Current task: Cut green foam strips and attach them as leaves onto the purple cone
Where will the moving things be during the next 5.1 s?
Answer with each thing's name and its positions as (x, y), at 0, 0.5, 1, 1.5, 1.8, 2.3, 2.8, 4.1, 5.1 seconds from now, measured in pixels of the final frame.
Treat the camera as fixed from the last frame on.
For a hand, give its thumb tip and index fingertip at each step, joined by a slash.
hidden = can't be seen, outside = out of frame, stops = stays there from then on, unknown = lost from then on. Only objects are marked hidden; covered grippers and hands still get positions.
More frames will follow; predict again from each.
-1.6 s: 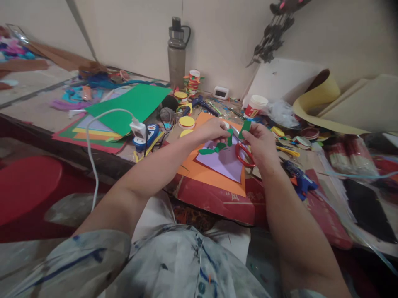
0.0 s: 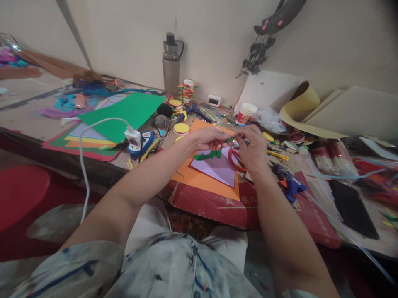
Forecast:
small green foam piece: (237, 137) (234, 129) (237, 134) (238, 131) (238, 132) (235, 132) (233, 125) (232, 126) (229, 125)
left hand: (235, 137)/(230, 140) (233, 133)/(230, 134) (241, 133)/(235, 138) (236, 139)/(234, 139) (235, 140)/(233, 140) (229, 134)/(227, 135) (238, 125)/(228, 127) (238, 126)/(228, 129) (233, 125)/(225, 128)
right hand: (235, 137)/(232, 139) (239, 130)/(239, 128) (239, 132)/(241, 134) (237, 132)/(240, 135) (237, 133)/(241, 135) (239, 132)/(241, 134) (233, 135)/(236, 139) stops

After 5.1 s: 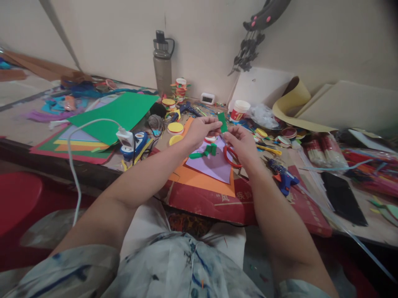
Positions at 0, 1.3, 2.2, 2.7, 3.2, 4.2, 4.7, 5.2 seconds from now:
red and yellow handled scissors: (228, 151) (238, 129) (227, 137) stops
small green foam piece: (223, 123) (208, 106) (211, 109) (211, 109) (211, 109) (211, 109) (214, 112) (214, 112)
left hand: (226, 123)/(218, 126) (209, 105)/(203, 108) (214, 108)/(206, 112) (215, 108)/(206, 112) (215, 108)/(207, 112) (215, 107)/(207, 111) (218, 112)/(210, 116) (217, 112)/(211, 114)
right hand: (224, 132)/(229, 134) (226, 133)/(229, 127) (216, 138)/(226, 145) (217, 138)/(225, 145) (218, 136)/(222, 144) (214, 137)/(225, 146) stops

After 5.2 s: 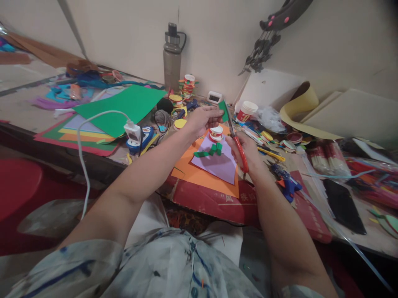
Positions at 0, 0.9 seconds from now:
red and yellow handled scissors: (234, 137) (264, 125)
right hand: (223, 137)/(232, 146) (241, 128)/(249, 123)

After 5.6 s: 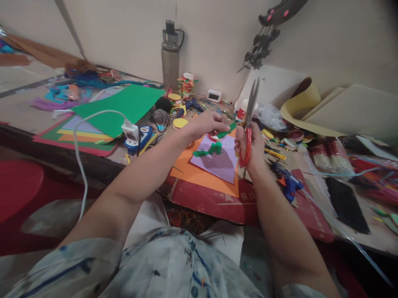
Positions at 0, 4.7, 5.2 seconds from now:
small green foam piece: (226, 132) (229, 113) (229, 113)
left hand: (230, 130)/(224, 130) (226, 111)/(223, 115) (226, 111)/(222, 115)

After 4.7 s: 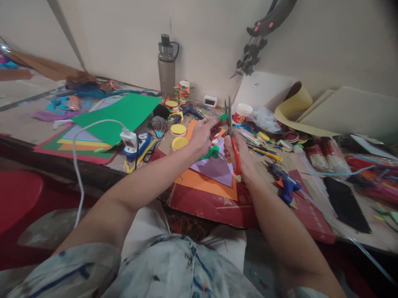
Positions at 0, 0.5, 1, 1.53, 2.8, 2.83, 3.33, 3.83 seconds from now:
red and yellow handled scissors: hidden hidden (237, 134) (250, 130) (246, 132) (246, 132) (247, 131) (250, 131)
small green foam piece: (224, 118) (224, 118) (227, 123) (226, 132) stops
left hand: (221, 117)/(218, 120) (221, 117)/(217, 120) (227, 120)/(221, 125) (231, 135)/(228, 137) (228, 139)/(228, 140) (228, 139)/(228, 140) (228, 139)/(228, 140) (230, 137)/(229, 137)

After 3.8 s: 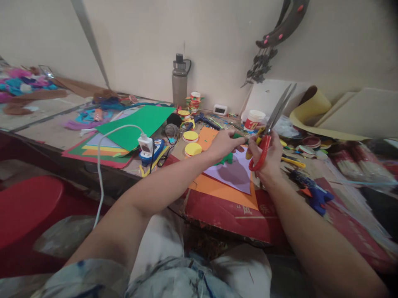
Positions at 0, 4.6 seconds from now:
small green foam piece: (239, 137) (246, 142)
left hand: (245, 140)/(245, 141) (243, 152)/(244, 152)

